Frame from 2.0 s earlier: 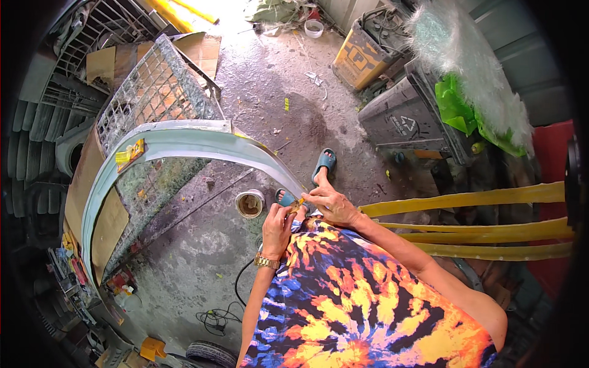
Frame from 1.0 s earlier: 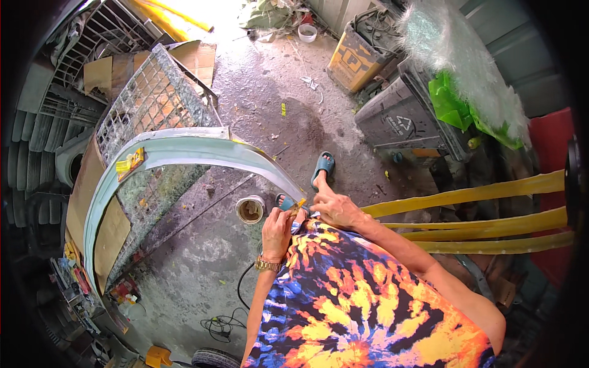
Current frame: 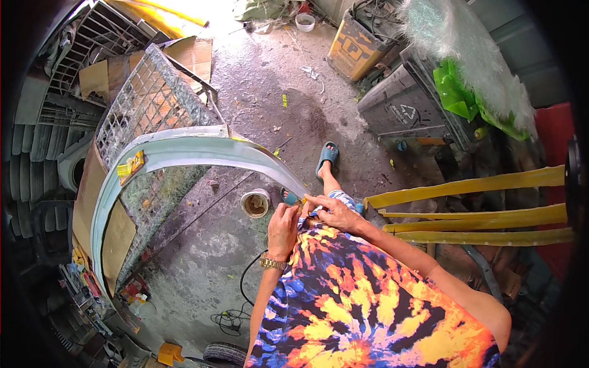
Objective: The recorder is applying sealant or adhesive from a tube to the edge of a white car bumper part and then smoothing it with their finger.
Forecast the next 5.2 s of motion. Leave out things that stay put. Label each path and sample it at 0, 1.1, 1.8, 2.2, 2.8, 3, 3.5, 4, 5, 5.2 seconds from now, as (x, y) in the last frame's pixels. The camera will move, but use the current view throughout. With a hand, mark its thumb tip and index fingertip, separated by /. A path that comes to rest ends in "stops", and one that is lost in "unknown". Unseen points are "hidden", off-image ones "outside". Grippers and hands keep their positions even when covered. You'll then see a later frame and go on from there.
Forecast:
left hand: (298, 213)/(296, 208) (299, 211)/(297, 206) (298, 211)/(296, 207) (298, 212)/(295, 208) (296, 204)/(294, 193) (299, 204)/(295, 192) (303, 208)/(306, 199) (274, 206)/(274, 197) (301, 209)/(303, 198) (291, 211)/(298, 207)
right hand: (319, 210)/(305, 193) (316, 201)/(306, 193) (318, 205)/(311, 195) (314, 207)/(305, 200) (317, 211)/(299, 197) (314, 212)/(297, 197) (331, 208)/(303, 208) (324, 202)/(323, 200) (328, 188)/(319, 179) (354, 161)/(348, 156)

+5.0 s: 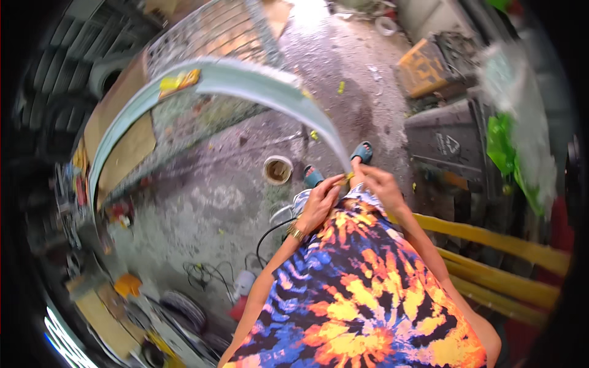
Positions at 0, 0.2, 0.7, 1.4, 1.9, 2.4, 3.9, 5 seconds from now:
clear plastic container: (282, 217) (282, 217) (282, 217) (282, 217) (282, 217) (282, 217) (282, 217) (320, 202)
left hand: (336, 187)/(340, 178) (324, 186)/(331, 185) (294, 218)/(291, 209) (257, 253)/(251, 245) (225, 276)/(217, 268) (242, 258)/(236, 248) (267, 225)/(265, 220) (251, 184)/(250, 180)
right hand: (366, 178)/(361, 166) (395, 164)/(391, 158) (382, 136)/(380, 138) (304, 177)/(301, 177) (322, 171)/(320, 172) (356, 158)/(353, 158) (304, 194)/(303, 193) (337, 208)/(337, 207)

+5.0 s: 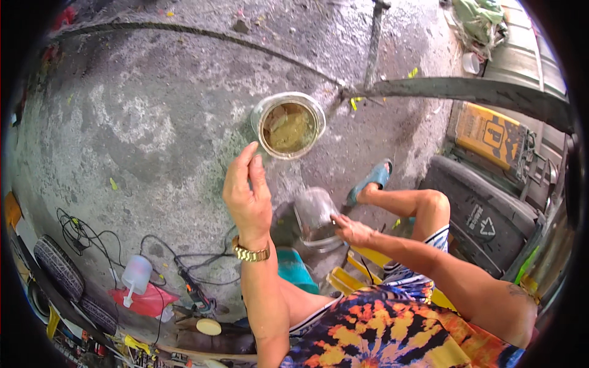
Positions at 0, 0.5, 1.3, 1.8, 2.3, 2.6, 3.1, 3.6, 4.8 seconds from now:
left hand: (253, 160)/(252, 147) (242, 100)/(241, 88) (215, 100)/(211, 94) (221, 94)/(218, 86) (204, 93)/(199, 81) (232, 85)/(229, 58) (254, 112)/(271, 102) (514, 297)/(524, 259) (522, 298)/(534, 276)
right hand: (342, 238)/(340, 234) (333, 221)/(327, 211) (271, 145)/(271, 147) (277, 136)/(278, 137) (286, 109)/(285, 109) (350, 170)/(339, 153) (427, 233)/(427, 216) (468, 264)/(490, 268) (517, 268)/(527, 288)

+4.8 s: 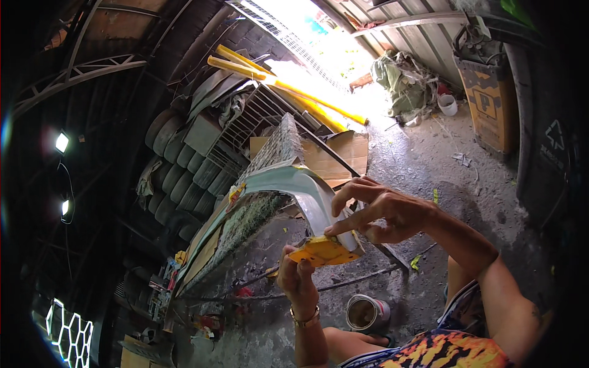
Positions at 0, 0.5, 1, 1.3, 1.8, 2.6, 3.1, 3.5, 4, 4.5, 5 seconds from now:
left hand: (300, 261)/(300, 248) (296, 261)/(297, 249) (299, 263)/(301, 252) (301, 261)/(304, 252) (297, 260)/(303, 259) (298, 258)/(305, 259) (297, 257)/(304, 261) (299, 257)/(307, 260) (297, 258)/(304, 261) (296, 259)/(298, 262) (317, 257)/(299, 257)
right hand: (365, 233)/(327, 235) (366, 233)/(329, 236) (365, 231)/(329, 235) (360, 228)/(326, 225) (377, 225)/(339, 213) (348, 255)/(328, 233) (365, 263)/(337, 230) (352, 274)/(318, 246) (354, 246)/(320, 214) (366, 236)/(340, 202) (311, 252)/(256, 196)

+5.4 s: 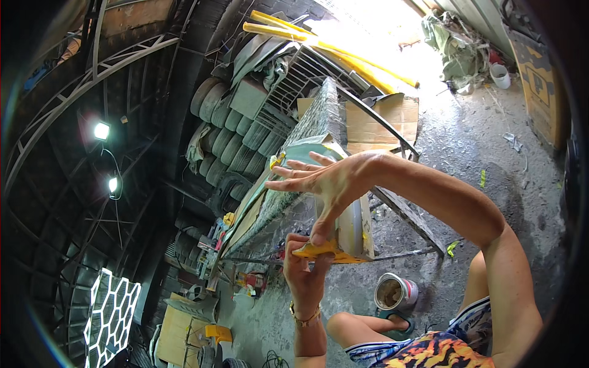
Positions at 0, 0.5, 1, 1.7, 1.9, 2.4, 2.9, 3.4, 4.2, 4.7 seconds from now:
beige rag: hidden hidden hidden (385, 293) (398, 301) (392, 290) (384, 275) (388, 268) (389, 264) (396, 266)
left hand: (334, 254)/(314, 250) (340, 249)/(322, 245) (340, 250)/(320, 238) (338, 265)/(335, 267) (336, 277)/(333, 278) (352, 272)/(346, 271) (385, 274)/(382, 268) (387, 263)/(386, 264) (379, 257)/(379, 259) (379, 262)/(380, 261)
right hand: (321, 250)/(272, 184) (355, 239)/(313, 165) (464, 160)/(447, 135) (397, 289)/(391, 285) (399, 301)/(398, 299) (413, 289)/(409, 288) (390, 265)/(387, 263) (393, 253)/(393, 252) (402, 246)/(400, 245) (420, 246)/(418, 249)

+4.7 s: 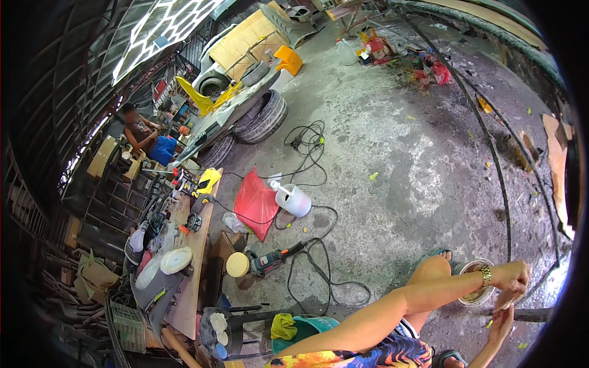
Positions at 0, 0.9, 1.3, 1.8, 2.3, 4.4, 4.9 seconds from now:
beige rag: (505, 299) (499, 313) (514, 315) (501, 309) hidden hidden hidden
left hand: (519, 296)/(519, 292) (514, 294)/(515, 287) (516, 303)/(518, 300) (508, 243)/(503, 240) (513, 250)/(510, 244) unknown
right hand: (511, 306)/(509, 302) (516, 304)/(513, 301) (523, 320)/(525, 299) (506, 304)/(506, 298) (459, 283)/(460, 275) unknown

